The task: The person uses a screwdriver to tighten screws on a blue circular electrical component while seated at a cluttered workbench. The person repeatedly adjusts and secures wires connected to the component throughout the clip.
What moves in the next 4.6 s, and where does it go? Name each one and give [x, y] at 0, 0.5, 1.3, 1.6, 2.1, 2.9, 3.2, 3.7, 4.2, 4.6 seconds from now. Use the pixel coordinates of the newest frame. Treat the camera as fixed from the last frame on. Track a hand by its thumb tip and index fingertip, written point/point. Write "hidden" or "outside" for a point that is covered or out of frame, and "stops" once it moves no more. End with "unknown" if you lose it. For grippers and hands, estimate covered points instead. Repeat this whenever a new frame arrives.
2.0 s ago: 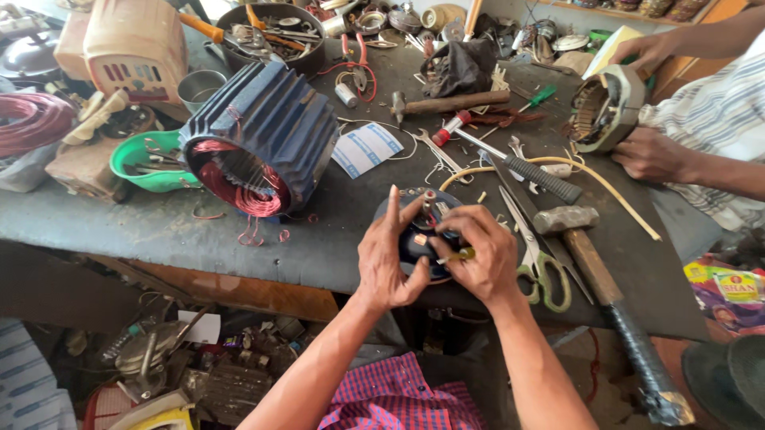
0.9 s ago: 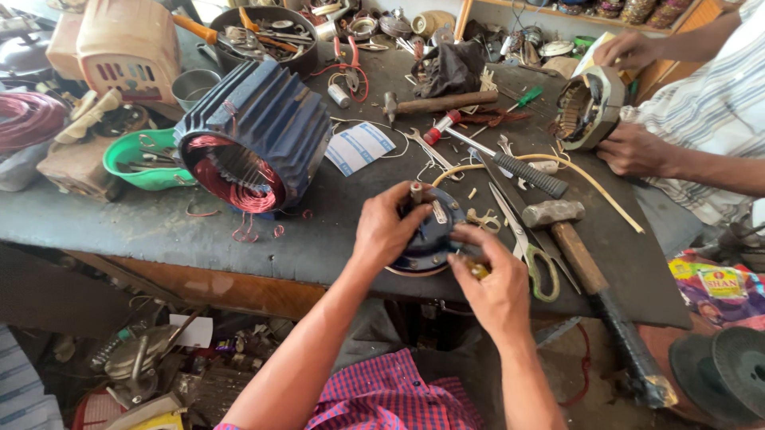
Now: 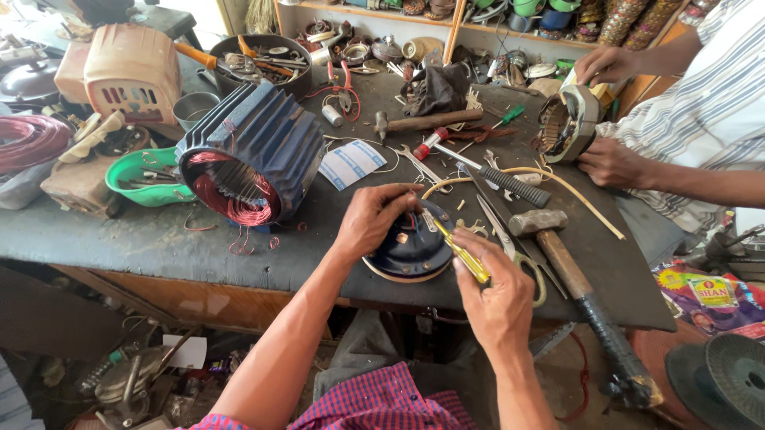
blue circular fan motor: [408, 240] [398, 226] [398, 229] [400, 232] [397, 235] [404, 238] stops
yellow screwdriver: [461, 252] [443, 230] [424, 229] [411, 237] [434, 234] [443, 231] [445, 228] [447, 230] [444, 227] [430, 215]
left hand: [411, 197]/[420, 186] [403, 174]/[416, 172] [408, 179]/[420, 174] [410, 180]/[421, 175] [408, 184]/[421, 177] [408, 191]/[419, 177] [408, 192]/[419, 177] [419, 145]/[434, 132] [417, 138]/[446, 159] [418, 137]/[446, 172]
right hand: [458, 259]/[458, 237] [439, 233]/[447, 220] [414, 229]/[423, 216] [402, 233]/[403, 221] [419, 233]/[420, 219] [434, 240]/[436, 215] [444, 240]/[434, 213] [442, 237]/[442, 216] [441, 237]/[436, 217] [452, 229]/[435, 215]

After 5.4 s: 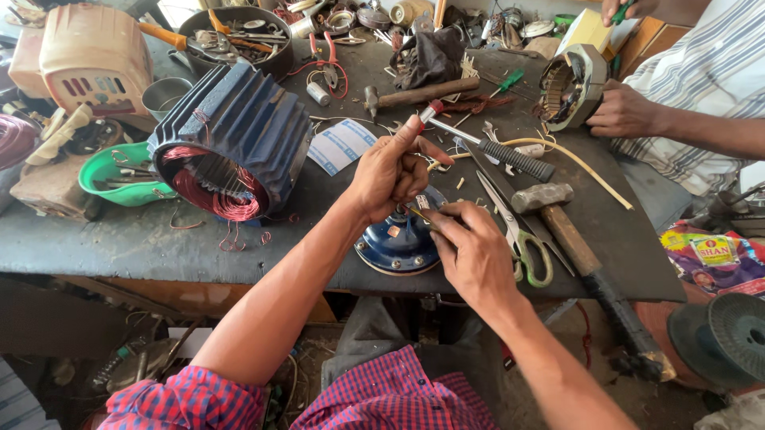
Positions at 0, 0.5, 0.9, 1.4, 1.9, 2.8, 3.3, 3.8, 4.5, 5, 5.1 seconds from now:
yellow screwdriver: [428, 219] [420, 209] [437, 202] [443, 221] [431, 233] [444, 277] [446, 272] [467, 252] [445, 248] [431, 235] [423, 225]
left hand: [410, 117]/[446, 163] [421, 129]/[444, 173] [415, 122]/[445, 170] [416, 124]/[442, 170] [418, 156]/[434, 143] [421, 212]/[421, 184] [415, 216]/[428, 190] [412, 229]/[424, 174] [417, 219]/[418, 184] stops
right hand: [434, 235]/[426, 209] [441, 217]/[424, 203] [443, 212]/[426, 203] [423, 232]/[439, 200] [404, 226]/[414, 211] [428, 276]/[434, 238] [413, 277]/[425, 237] [452, 265]/[460, 215] [440, 250]/[441, 230] [429, 245]/[434, 222] [426, 247]/[427, 223]

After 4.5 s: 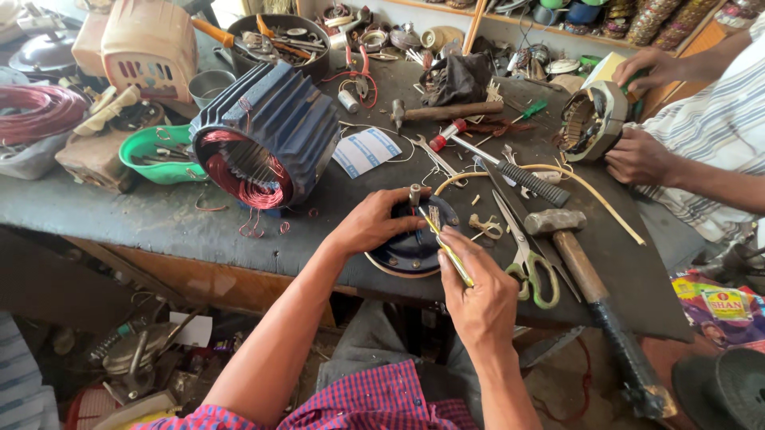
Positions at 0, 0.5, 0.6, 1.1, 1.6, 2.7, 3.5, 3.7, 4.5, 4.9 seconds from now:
yellow screwdriver: [448, 251] [436, 238] [429, 228] [429, 231] [441, 232] [435, 220] [429, 219] [425, 223] [413, 238] [461, 235]
left hand: [424, 225]/[427, 193] [423, 223]/[426, 193] [422, 224]/[427, 192] [420, 223]/[429, 193] [418, 197]/[425, 165] [430, 146]/[441, 133] [406, 129]/[445, 171] [417, 137]/[446, 174] [428, 154]/[446, 185] [427, 175]/[441, 164]
right hand: [443, 253]/[445, 233] [433, 247]/[440, 227] [430, 249]/[433, 227] [426, 252]/[422, 225] [440, 240]/[438, 217] [436, 228]/[437, 218] [442, 232]/[428, 216] [436, 240]/[429, 221] [437, 235]/[429, 231] [455, 243]/[455, 226]

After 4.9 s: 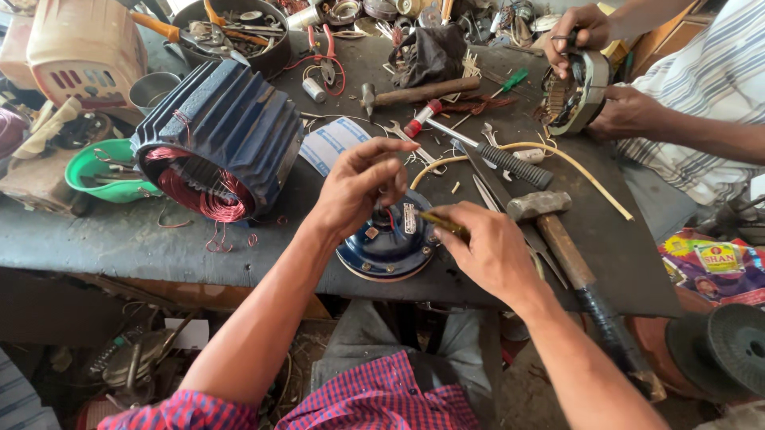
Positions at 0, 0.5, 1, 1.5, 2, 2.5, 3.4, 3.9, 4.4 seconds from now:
yellow screwdriver: [440, 222] [397, 176] [391, 172] [447, 192] [417, 274] [407, 269] [407, 274] [434, 249] [430, 254]
left hand: [397, 162]/[412, 148] [389, 199]/[384, 158] [386, 203]/[389, 187] [395, 229]/[393, 190] [395, 226]/[393, 187] [390, 216]/[391, 179] [389, 223]/[393, 182] [384, 202]/[390, 179] [391, 188]/[402, 177]
right hand: [434, 231]/[433, 213] [383, 190]/[385, 170] [387, 188]/[393, 170] [426, 207]/[429, 177] [398, 264]/[423, 218] [389, 256]/[417, 215] [389, 274]/[413, 223] [432, 263]/[434, 230] [426, 265]/[436, 241]

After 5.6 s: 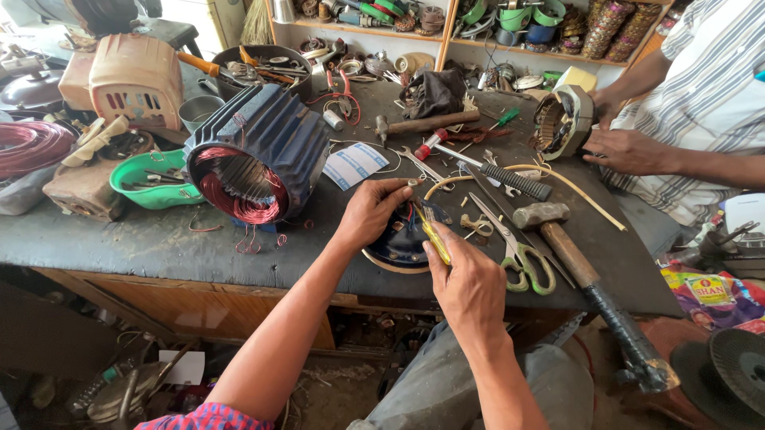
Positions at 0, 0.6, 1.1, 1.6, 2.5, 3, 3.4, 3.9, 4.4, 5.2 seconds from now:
yellow screwdriver: [433, 236] [435, 231] [443, 235] [430, 223] [436, 222] [433, 223] [427, 222] [426, 213] [421, 214] [434, 209]
left hand: [411, 189]/[419, 189] [414, 192]/[421, 181] [422, 147]/[443, 158] [422, 149]/[443, 162] [408, 194]/[410, 166] [412, 157]/[425, 147] [421, 138]/[444, 169] [412, 129]/[441, 171] [421, 136]/[438, 172] [429, 144]/[443, 178]
right hand: [427, 243]/[436, 222] [430, 237]/[434, 217] [436, 236]/[433, 224] [447, 241]/[431, 217] [435, 230]/[429, 213] [434, 234]/[427, 214] [435, 236]/[427, 219] [452, 216]/[430, 208] [436, 230]/[424, 213] [447, 219]/[433, 211]

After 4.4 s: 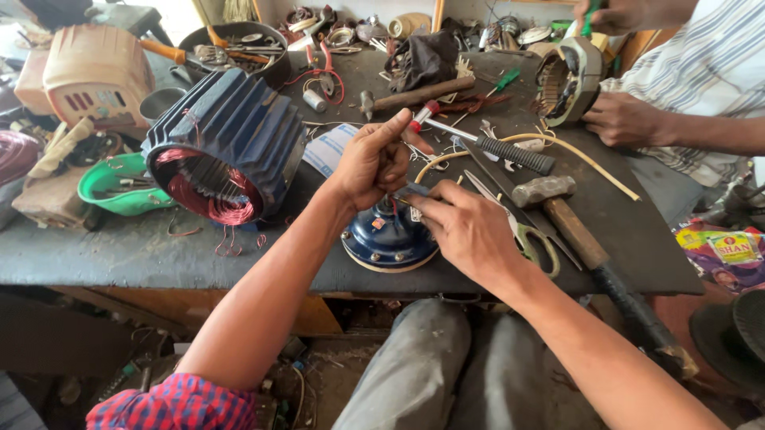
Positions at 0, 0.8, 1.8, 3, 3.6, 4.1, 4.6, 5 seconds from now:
blue circular fan motor: [390, 229] [396, 232] [399, 232] [391, 282] outside outside stops
yellow screwdriver: [406, 202] [420, 195] [444, 181] [436, 322] outside outside outside outside
left hand: [401, 112]/[424, 152] [410, 121]/[429, 159] [409, 210]/[389, 151] [409, 271]/[412, 213] outside/[450, 386] [430, 427]/[452, 416] [428, 429]/outside outside
right hand: [424, 218]/[410, 200] [435, 206]/[419, 197] [426, 187]/[424, 166] [414, 315]/[418, 263] outside outside outside outside

